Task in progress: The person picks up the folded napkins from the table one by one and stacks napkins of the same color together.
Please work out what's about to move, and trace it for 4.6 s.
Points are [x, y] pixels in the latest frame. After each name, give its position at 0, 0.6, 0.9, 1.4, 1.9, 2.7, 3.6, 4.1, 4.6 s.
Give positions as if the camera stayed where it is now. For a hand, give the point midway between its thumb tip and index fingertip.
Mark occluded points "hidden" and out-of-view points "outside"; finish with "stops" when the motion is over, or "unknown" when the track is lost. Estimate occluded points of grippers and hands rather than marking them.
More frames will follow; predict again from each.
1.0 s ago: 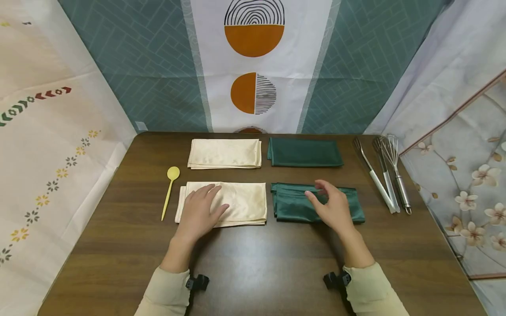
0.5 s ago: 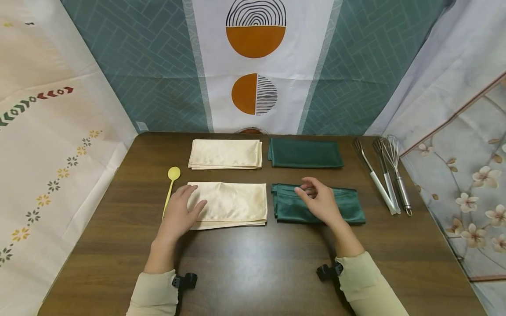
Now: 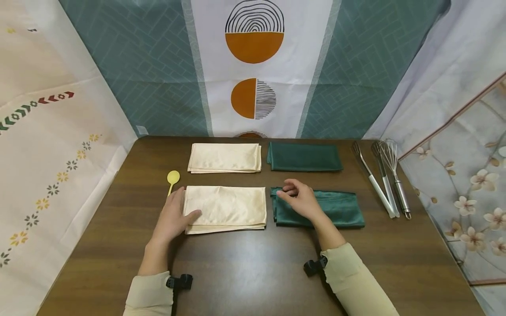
folded cream satin napkin: [224, 208] [224, 208] [225, 208] [225, 207] [227, 206] [227, 206] [227, 202] [225, 186] [226, 174]
left hand: [187, 199] [186, 204] [188, 206] [190, 205] [193, 207] [191, 208] [190, 202] [189, 185] [192, 171]
right hand: [278, 188] [259, 192] [256, 199] [259, 197] [254, 196] [255, 198] [257, 198] [255, 179] [257, 167]

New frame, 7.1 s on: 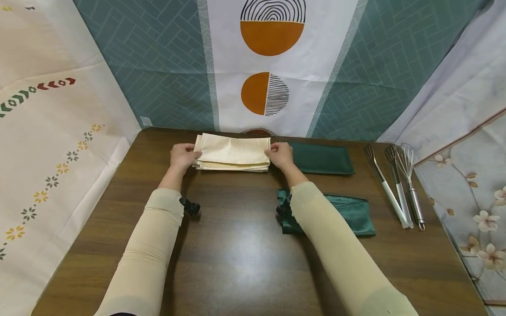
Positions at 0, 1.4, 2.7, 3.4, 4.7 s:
left hand: [196, 150] [222, 150] [266, 189] [279, 191] [287, 201]
right hand: [265, 149] [279, 143] [320, 183] [345, 188] [353, 210]

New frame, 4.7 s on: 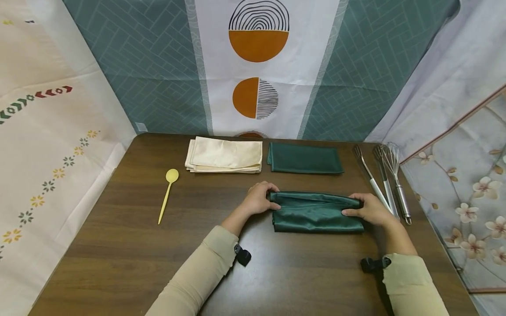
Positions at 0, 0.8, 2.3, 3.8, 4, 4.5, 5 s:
folded dark green satin napkin: [317, 212] [314, 209] [309, 204] [309, 174] [309, 169] [308, 159] [307, 155]
left hand: [278, 200] [279, 194] [273, 204] [272, 165] [272, 160] [276, 148] [276, 144]
right hand: [342, 207] [341, 202] [334, 202] [339, 175] [338, 168] [336, 157] [337, 146]

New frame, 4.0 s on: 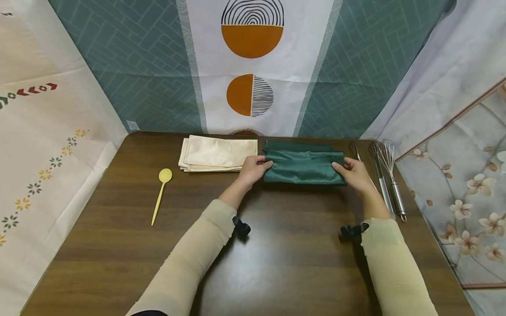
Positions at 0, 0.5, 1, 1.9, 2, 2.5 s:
folded dark green satin napkin: [304, 168] [304, 157] stops
left hand: [268, 159] [271, 147] [271, 143] [270, 147] [270, 147] [266, 145]
right hand: [334, 166] [332, 156] [333, 144] [331, 146] [331, 146] [338, 149]

